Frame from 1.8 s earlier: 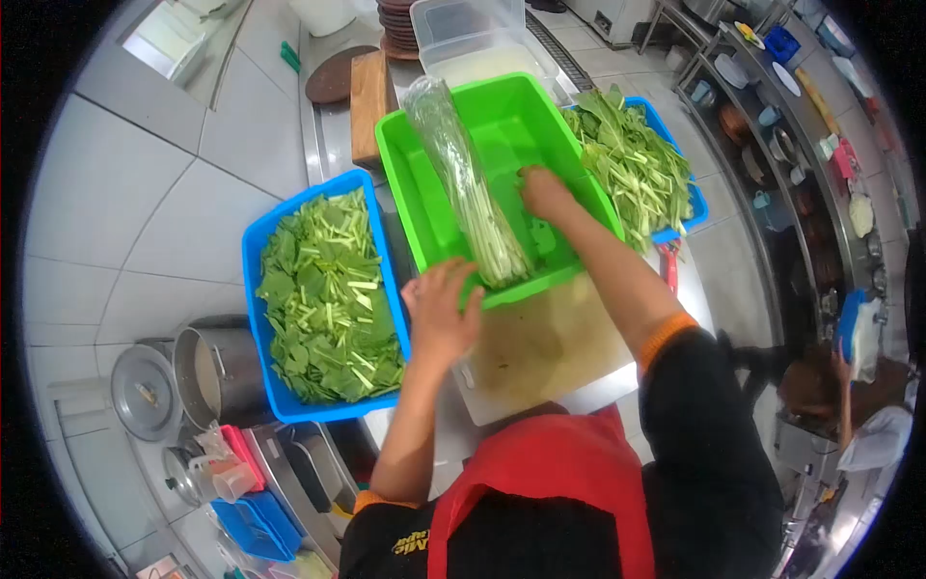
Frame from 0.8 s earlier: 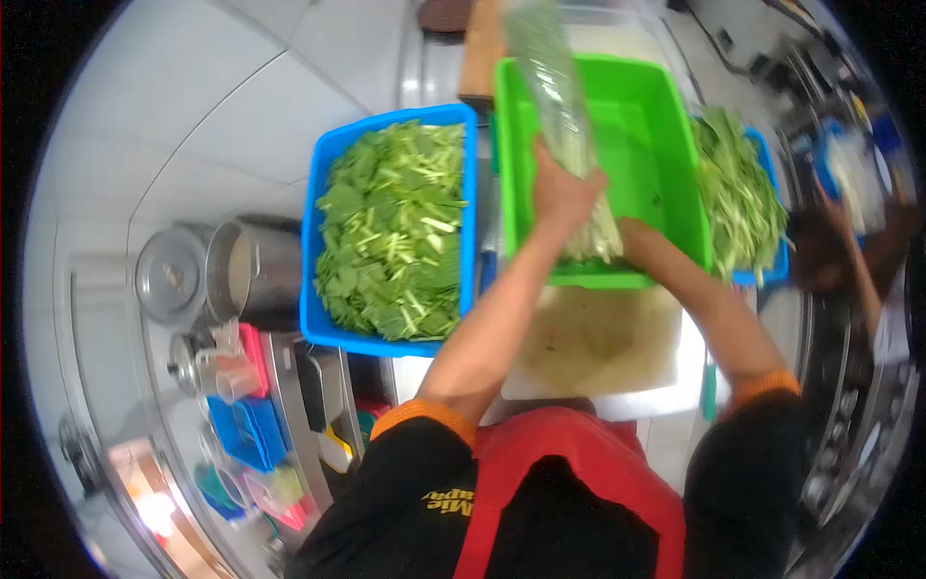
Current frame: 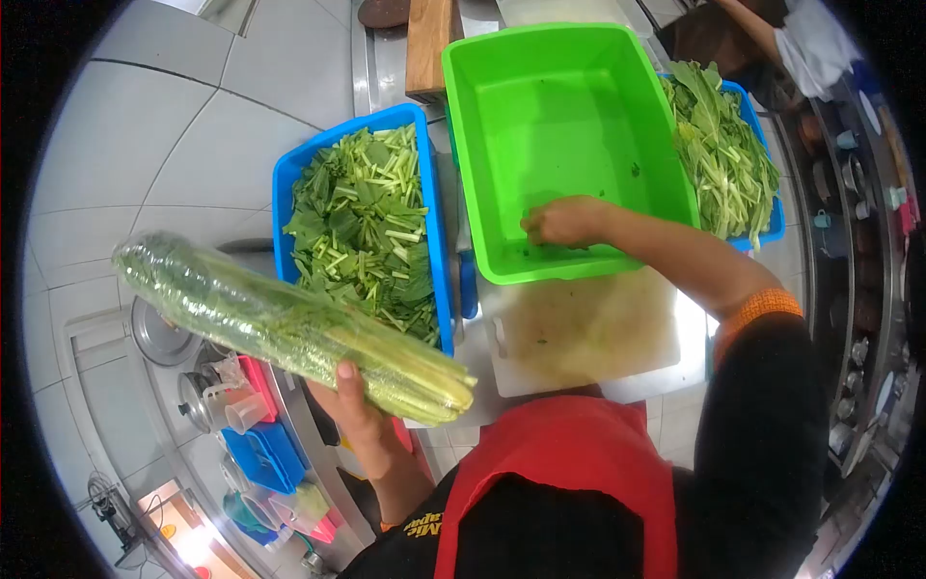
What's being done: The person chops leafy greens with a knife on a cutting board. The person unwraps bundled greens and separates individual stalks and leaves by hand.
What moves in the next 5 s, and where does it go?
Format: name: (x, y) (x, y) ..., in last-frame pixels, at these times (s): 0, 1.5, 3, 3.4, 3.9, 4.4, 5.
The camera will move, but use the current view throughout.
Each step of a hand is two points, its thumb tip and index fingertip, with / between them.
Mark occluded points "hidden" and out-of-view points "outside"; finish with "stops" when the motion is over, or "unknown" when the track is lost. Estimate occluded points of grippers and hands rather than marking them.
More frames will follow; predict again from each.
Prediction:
plastic-wrapped bundle of leafy greens: (297, 327) (381, 262) (570, 125) (566, 128) (572, 127) stops
green-handled kitchen knife: (712, 349) (712, 349) (621, 86) (621, 118) (689, 279) (696, 334) (665, 112)
left hand: (344, 360)/(317, 314) (429, 320)/(392, 251) (610, 184)/(543, 163) (570, 177)/(557, 191) (553, 158)/(537, 153) (585, 147)/(542, 122) (566, 122)/(546, 114)
right hand: (549, 238)/(537, 241) (667, 226)/(668, 214) (652, 127)/(652, 87) (646, 151)/(645, 139) (724, 330)/(725, 298) (709, 374)/(715, 354) (648, 92)/(642, 59)

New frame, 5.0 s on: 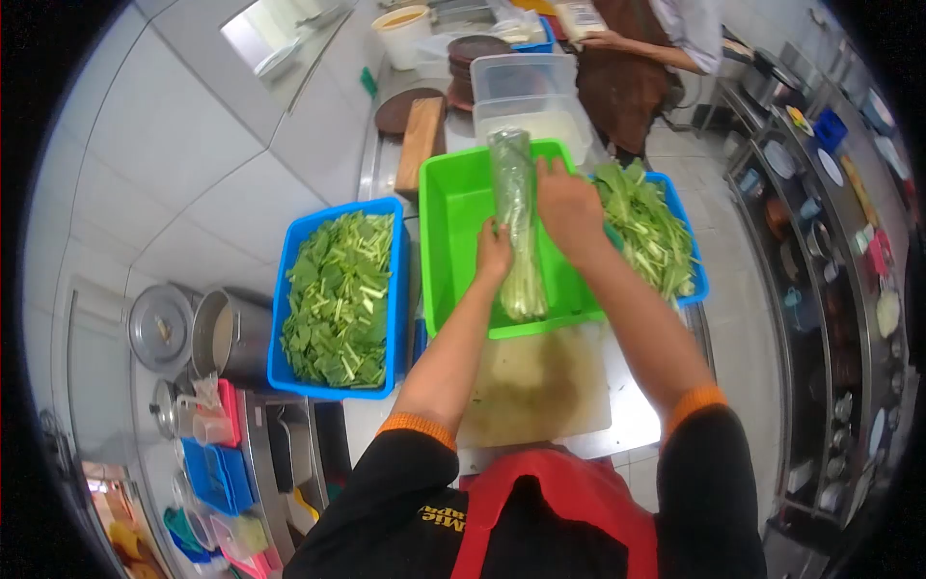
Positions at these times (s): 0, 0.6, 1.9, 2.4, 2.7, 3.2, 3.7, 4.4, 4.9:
plastic-wrapped bundle of leafy greens: (517, 224) (516, 225) (514, 224) (507, 212) (476, 176) (483, 361) (446, 380) (472, 416) (462, 431)
green-handled kitchen knife: (579, 203) (558, 282) (629, 407) (620, 384) stops
left hand: (504, 218)/(493, 213) (496, 218)/(498, 212) (509, 246)/(499, 245) (531, 209)/(497, 202) (507, 176)/(462, 157) (519, 397)/(487, 375) (500, 411)/(456, 389) (487, 431)/(475, 412) (423, 430)/(414, 406)
right hand: (548, 184)/(547, 160) (569, 296)/(569, 293) (602, 399)/(600, 373) (527, 325)/(528, 298) (533, 326)/(578, 262) (534, 433)/(535, 368) (524, 433)/(518, 386) (550, 432)/(532, 403) (539, 443)/(529, 419)

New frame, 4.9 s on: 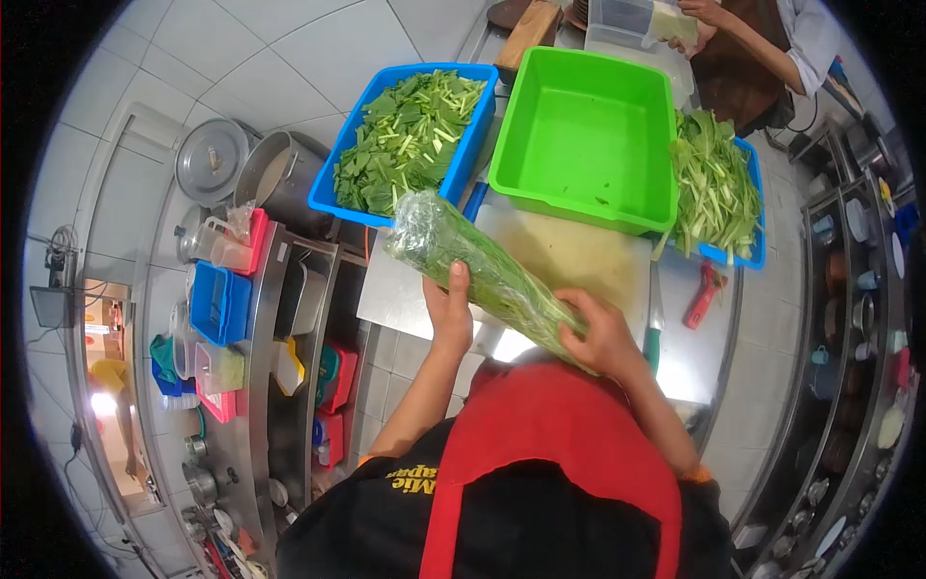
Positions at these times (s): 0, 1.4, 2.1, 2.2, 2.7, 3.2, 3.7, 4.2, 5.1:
plastic-wrapped bundle of leafy greens: (492, 279) (528, 287) (493, 268) (484, 281) (491, 309) (473, 263) (470, 262) (543, 341) (520, 271)
left hand: (453, 259)/(451, 241) (466, 273)/(452, 279) (490, 324)/(463, 310) (496, 334)/(467, 320) (480, 358)/(458, 330) (435, 286)/(421, 267) (469, 311)/(442, 303) (399, 349)/(409, 321) (380, 147)/(410, 199)
right hand: (564, 325)/(563, 293) (495, 294)/(513, 273) (493, 332)/(511, 315) (489, 353)/(513, 332) (518, 336)/(533, 329) (477, 296)/(507, 275) (478, 311)/(487, 273) (559, 245)/(559, 235) (520, 263)/(534, 214)

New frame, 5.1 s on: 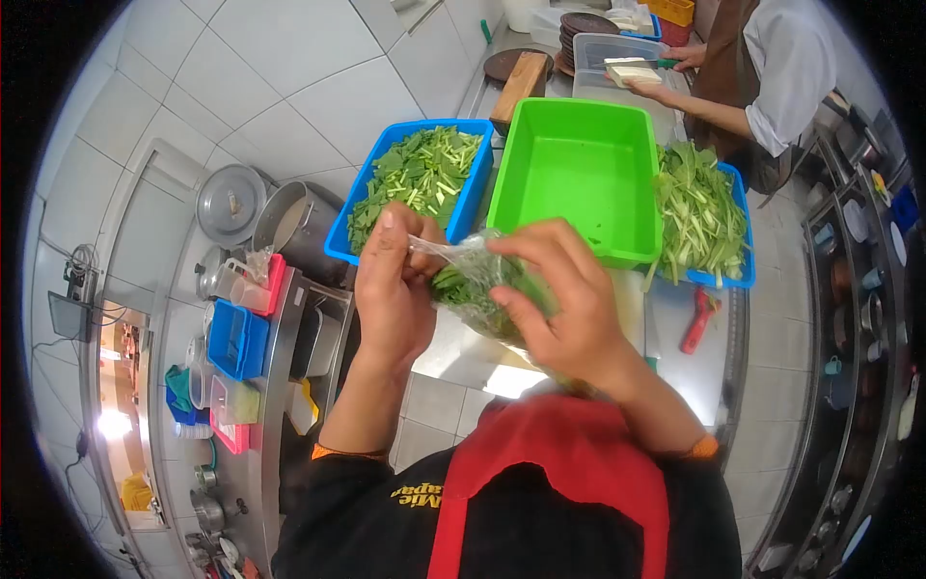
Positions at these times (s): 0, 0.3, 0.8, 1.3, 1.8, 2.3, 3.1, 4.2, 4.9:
plastic-wrapped bundle of leafy greens: (495, 297) (499, 294) (530, 378) (633, 388) (622, 269) (588, 259) (591, 258) (582, 280) (580, 280)
small torn green leaf: hidden hidden hidden hidden hidden hidden hidden (533, 159) (541, 261)
left hand: (384, 203)/(408, 243) (446, 204)/(449, 240) (473, 380)/(424, 375) (330, 233)/(322, 246) (505, 325)/(501, 332) (550, 244)/(559, 212) (586, 155)/(579, 147) (539, 152)/(540, 150) (541, 259)/(544, 251)
right hand: (496, 291)/(503, 250) (528, 270)/(522, 239) (586, 385)/(578, 369) (675, 335)/(686, 334) (669, 236)/(672, 214) (612, 216)/(620, 208) (599, 219)/(613, 201) (601, 194)/(606, 185) (597, 214)/(597, 193)

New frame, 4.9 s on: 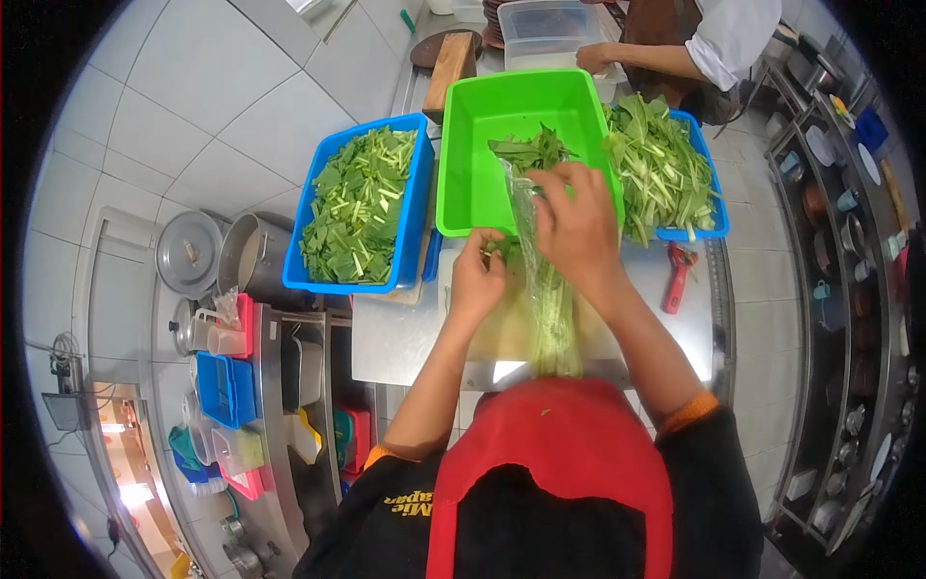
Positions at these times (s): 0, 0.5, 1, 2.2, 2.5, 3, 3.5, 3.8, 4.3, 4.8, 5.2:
plastic-wrapped bundle of leafy greens: (543, 263) (541, 255) (550, 255) (558, 284) (554, 286) (536, 272) (533, 287) (532, 287) (530, 297) (524, 306) (511, 306)
green-handled kitchen knife: hidden (635, 320) (608, 323) (567, 399) (568, 447) (630, 475) (627, 339) (604, 393) stops
small torn green leaf: (499, 249) (508, 290) hidden (500, 303) stops
left hand: (498, 250)/(500, 240) (508, 286)/(504, 259) (527, 260)/(546, 255) (539, 252)/(554, 244) (537, 252)/(554, 243) (511, 238)/(525, 230) (519, 249)/(498, 208) (508, 223)/(506, 209) (486, 207)/(489, 205) (480, 213)/(483, 220) (462, 233)/(464, 234)
right hand: (545, 195)/(541, 173) (634, 345)/(642, 320) (631, 352)/(630, 319) (573, 446)/(587, 399) (569, 484)/(583, 448) (624, 514)/(630, 472) (628, 365)/(631, 334) (579, 292)/(571, 268) (506, 224)/(506, 208) (483, 234)/(497, 229) (480, 244)/(514, 261)

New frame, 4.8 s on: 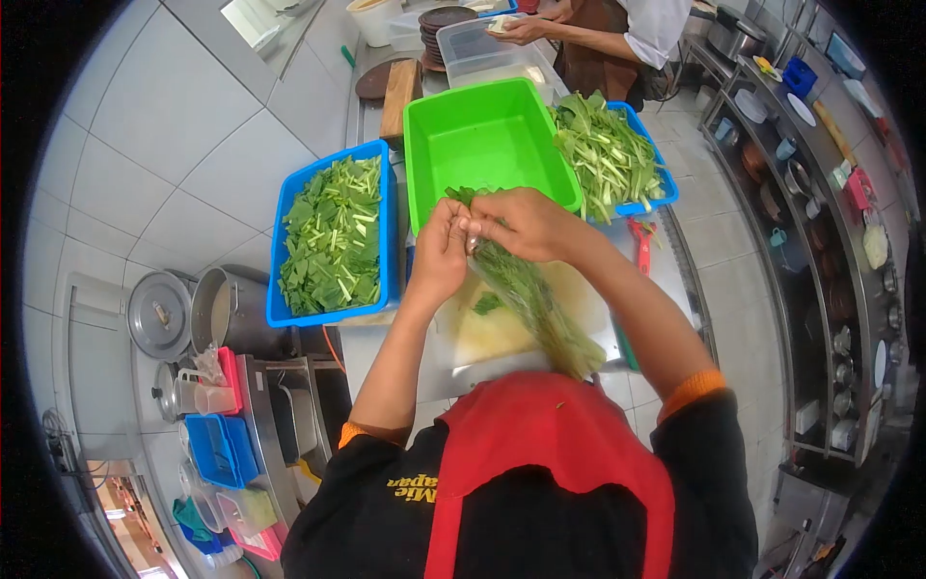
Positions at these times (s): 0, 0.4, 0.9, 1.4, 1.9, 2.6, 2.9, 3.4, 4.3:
plastic-wrapped bundle of leafy greens: (521, 287) (515, 282) (550, 232) (541, 237) (542, 234) (503, 246) (503, 245) (475, 260) (524, 210)
left hand: (467, 212)/(471, 217) (463, 224)/(463, 226) (363, 220)/(367, 206) (487, 210)/(487, 192) (531, 217)/(537, 207) (499, 261)/(500, 255) (496, 270)/(493, 261) (430, 263)/(423, 269) (486, 273)/(484, 241)
right hand: (477, 226)/(485, 221) (480, 230)/(510, 243) (616, 176)/(591, 159) (549, 211)/(559, 190) (558, 233)/(559, 223) (525, 248)/(521, 249) (516, 266)/(520, 257) (543, 293)/(582, 280) (503, 292)/(517, 250)

